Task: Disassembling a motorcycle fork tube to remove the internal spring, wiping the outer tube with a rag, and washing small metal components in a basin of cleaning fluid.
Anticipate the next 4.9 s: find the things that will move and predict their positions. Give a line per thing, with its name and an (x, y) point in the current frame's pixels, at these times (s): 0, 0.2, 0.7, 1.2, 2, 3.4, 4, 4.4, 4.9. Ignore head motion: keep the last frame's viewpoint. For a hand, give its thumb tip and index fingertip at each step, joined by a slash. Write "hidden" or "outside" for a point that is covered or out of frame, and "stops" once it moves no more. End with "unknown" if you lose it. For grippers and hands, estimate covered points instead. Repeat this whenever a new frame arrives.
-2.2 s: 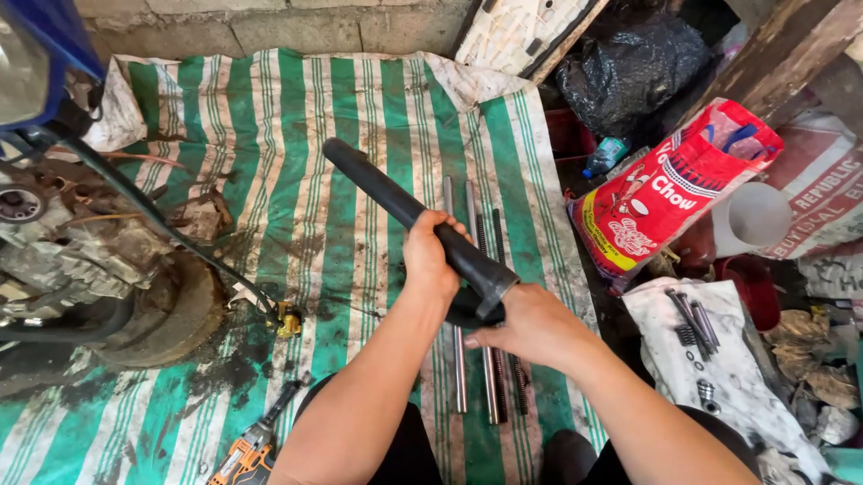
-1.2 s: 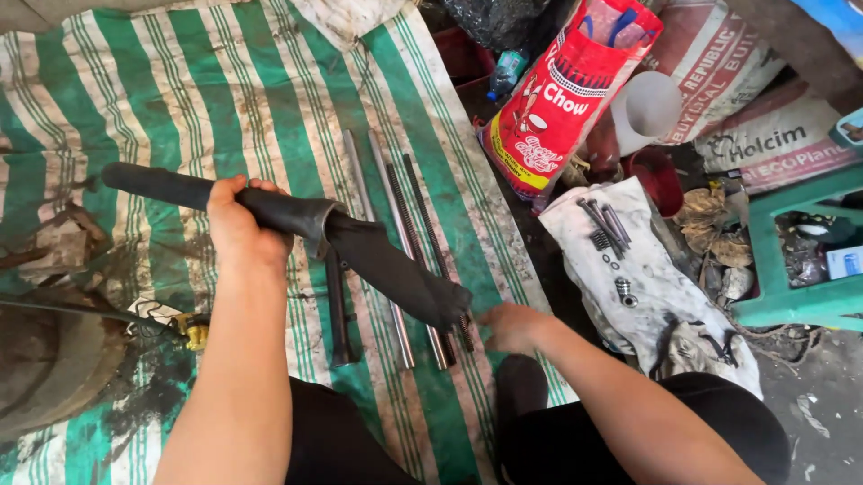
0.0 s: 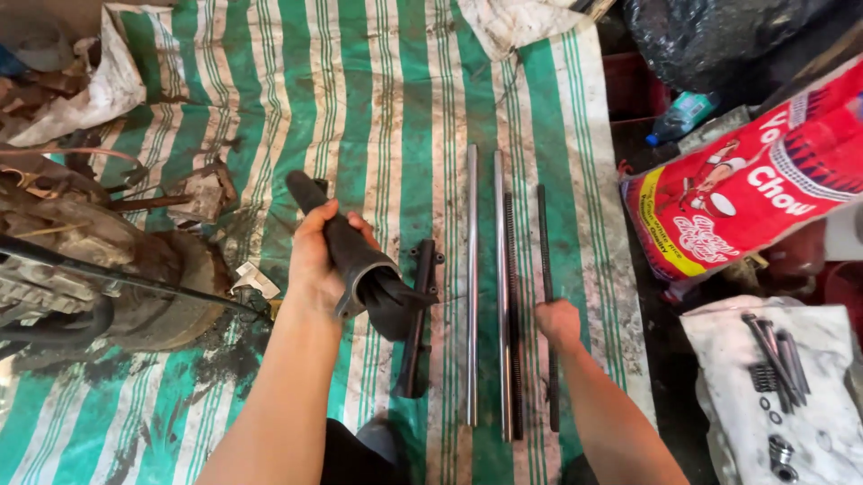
black fork outer tube: (337, 240) (335, 228) (309, 232) (316, 234) (321, 226) (355, 220) (328, 216) (337, 225) (338, 197)
black rag: (391, 304) (416, 296) (397, 282) (411, 307) (458, 360) (470, 385) (459, 340) (479, 330) (479, 354)
long coil spring: (549, 304) (587, 297) (531, 480) outside outside outside (437, 445) (459, 423) (506, 483)
left hand: (341, 204)/(346, 217) (341, 201)/(344, 210) (307, 204)/(311, 214) (309, 205)/(313, 210) (346, 209)/(340, 213) (398, 211)/(382, 213) (362, 203)/(351, 208) (353, 201)/(369, 216) (376, 198)/(380, 205)
right hand: (542, 308)/(545, 318) (565, 269)/(575, 271) (689, 475)/(662, 395) outside/(678, 423) outside/(637, 415) (493, 393)/(494, 348) (454, 377)/(496, 305) (475, 347)/(496, 347) (487, 337)/(497, 290)

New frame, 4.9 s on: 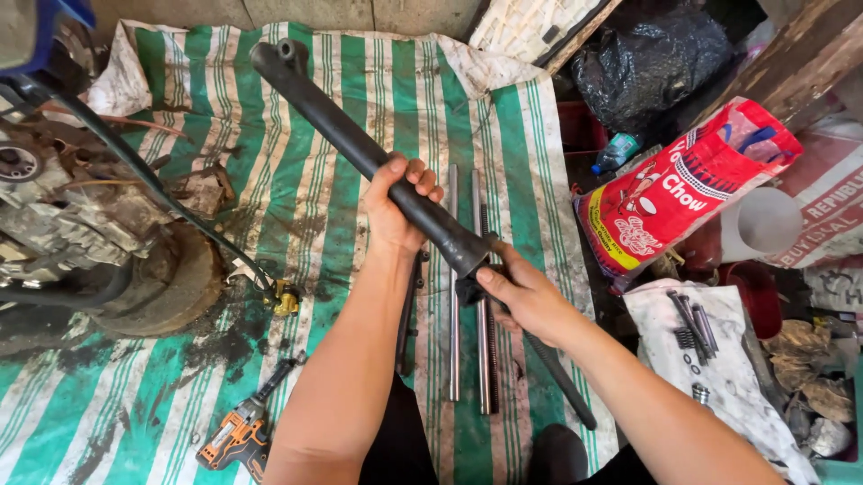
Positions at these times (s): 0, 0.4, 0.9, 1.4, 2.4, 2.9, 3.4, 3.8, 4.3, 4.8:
black fork outer tube: (371, 159) (414, 164) (409, 172) (398, 203) (417, 170) (427, 166) (426, 163) (387, 196) (403, 178) (404, 207)
black rag: (469, 288) (479, 289) (499, 314) (497, 278) (490, 289) (482, 312) (472, 318) (483, 283) (480, 308) (483, 302)
long coil spring: (506, 299) (496, 302) (529, 334) (504, 282) (521, 332) (530, 359) (516, 351) (488, 296) (502, 321) (500, 290)
left hand: (400, 160)/(400, 169) (400, 151)/(410, 173) (442, 177)/(433, 171) (406, 169)/(412, 194) (419, 151)/(417, 173) (446, 169)/(456, 174) (444, 176)/(460, 171) (406, 170)/(403, 187) (425, 180)/(418, 174) (428, 178)/(424, 196)
right hand: (477, 269)/(481, 244) (467, 298)/(485, 265) (490, 291)/(490, 307) (480, 297)/(500, 294) (479, 296)/(500, 299) (486, 291)/(487, 310) (478, 295)/(481, 315) (476, 314)/(496, 282) (488, 287)/(480, 307) (484, 295)/(490, 306)

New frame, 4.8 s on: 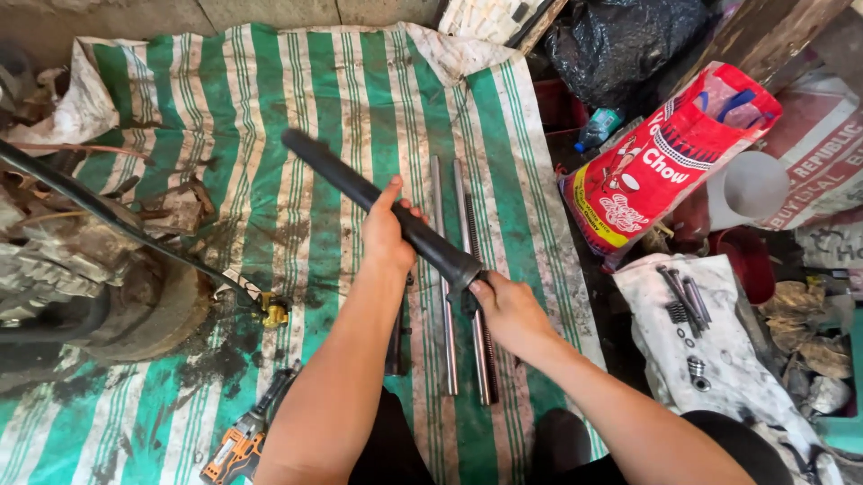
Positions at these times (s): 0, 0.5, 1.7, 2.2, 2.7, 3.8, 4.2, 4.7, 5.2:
black fork outer tube: (380, 209) (397, 220) (377, 209) (373, 172) (375, 196) (372, 179) (382, 207) (386, 184) (406, 201)
black rag: (469, 299) (473, 289) (462, 285) (454, 310) (468, 310) (465, 304) (474, 301) (478, 323) (486, 324)
long coil spring: (485, 286) (518, 312) (519, 319) (520, 332) (521, 347) (491, 323) (488, 290) (518, 351) (507, 341)
left hand: (401, 177)/(400, 195) (410, 188)/(402, 210) (392, 181)/(390, 202) (386, 179)/(408, 165) (407, 184)/(401, 200) (399, 180)/(395, 180) (388, 167)/(390, 194) (403, 177)/(397, 177) (423, 181)/(414, 185)
right hand: (469, 293)/(477, 302) (469, 304)/(486, 305) (467, 299)/(479, 297) (460, 309)/(462, 314) (475, 294)/(477, 318) (470, 274)/(477, 305) (473, 303)/(481, 316) (483, 301)/(482, 320) (488, 309)/(487, 331)

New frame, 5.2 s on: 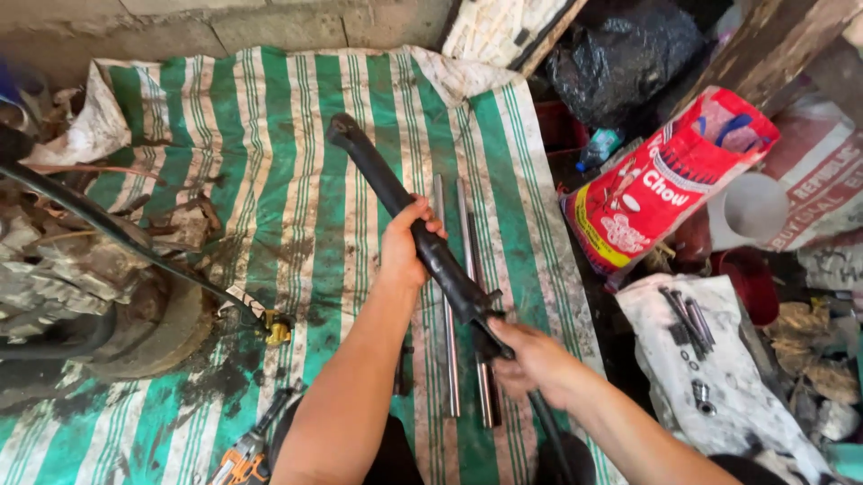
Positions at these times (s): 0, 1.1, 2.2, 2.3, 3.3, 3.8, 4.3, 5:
black fork outer tube: (410, 218) (384, 207) (399, 234) (396, 214) (367, 215) (382, 233) (392, 208) (341, 207)
black rag: (488, 339) (494, 339) (490, 303) (477, 332) (485, 335) (488, 313) (468, 329) (472, 335)
long coil spring: (510, 357) (517, 356) (497, 321) (495, 318) (525, 373) (543, 346) (514, 362) (515, 371)
left hand: (427, 199)/(418, 203) (402, 191)/(391, 201) (413, 199)/(411, 220) (411, 192)/(408, 204) (390, 197)/(384, 205) (409, 216)/(409, 228) (422, 203)/(414, 211) (369, 197)/(358, 208)
right hand: (490, 325)/(490, 347) (502, 333)/(520, 358) (479, 320)/(497, 323) (484, 321)/(490, 343) (492, 332)/(485, 349) (481, 326)/(497, 323) (471, 312)/(474, 336) (481, 332)/(480, 345)

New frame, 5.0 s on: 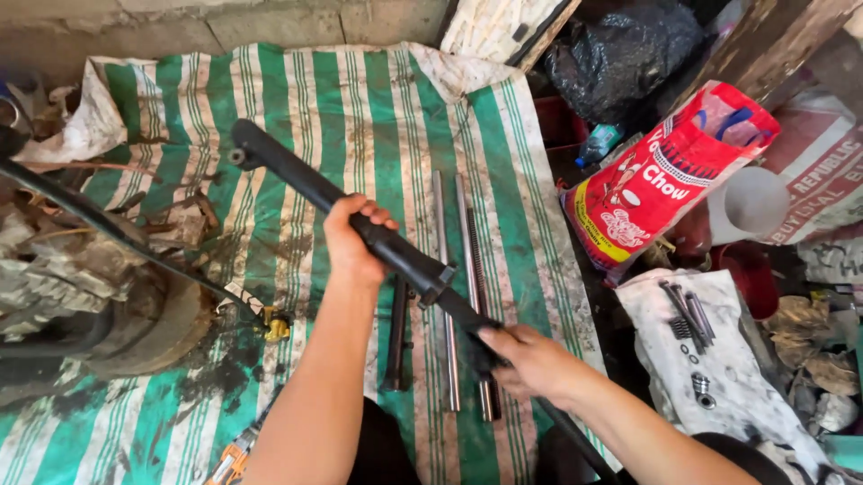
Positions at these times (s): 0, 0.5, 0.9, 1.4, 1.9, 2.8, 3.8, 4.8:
black fork outer tube: (340, 207) (358, 222) (397, 184) (341, 198) (312, 198) (255, 201) (317, 225) (384, 220)
black rag: (475, 337) (473, 317) (462, 327) (485, 320) (496, 325) (520, 317) (636, 154) (601, 187)
long coil spring: (519, 373) (540, 357) (536, 358) (531, 359) (536, 349) (533, 328) (693, 219) (656, 241)
left hand: (369, 198)/(358, 209) (382, 215)/(381, 225) (399, 173)/(415, 177) (357, 175)/(353, 192) (334, 177)/(326, 182) (274, 170)/(268, 184) (310, 193)/(322, 201) (393, 173)/(416, 190)
right hand: (484, 333)/(483, 346) (482, 338)/(496, 335) (468, 321)/(479, 331) (505, 330)/(508, 355) (555, 357)/(578, 372) (610, 369)/(625, 385) (740, 307)/(755, 365) (685, 287)/(706, 332)

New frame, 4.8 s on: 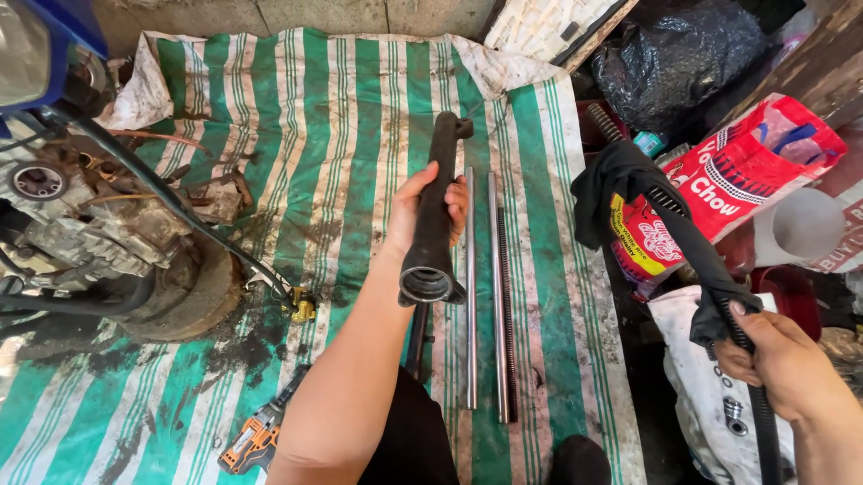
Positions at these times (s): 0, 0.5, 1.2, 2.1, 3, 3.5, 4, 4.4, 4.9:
black fork outer tube: (436, 209) (448, 215) (438, 220) (443, 329) (451, 345) stops
black rag: (647, 195) (643, 193) (637, 186) (596, 185) (552, 204) (379, 175) (378, 211) (434, 223) (574, 294)
long coil spring: (701, 256) (699, 253) (701, 263) (634, 228) (576, 226) (519, 269) (539, 301) (525, 312) (525, 312)
left hand: (439, 164)/(461, 183) (443, 171)/(458, 187) (435, 190)/(433, 203) (452, 346)/(434, 336) (539, 216)/(502, 171) (348, 156)/(351, 131) (354, 230)/(346, 224) (413, 231)/(417, 201) (557, 281)/(562, 251)
right hand: (730, 306)/(748, 354) (727, 299)/(738, 338) (718, 294)/(730, 331) (663, 303)/(664, 295) (621, 300)/(641, 267) (561, 320)/(566, 317) (541, 314)/(541, 310) (553, 298)/(552, 291) (612, 266)/(580, 279)

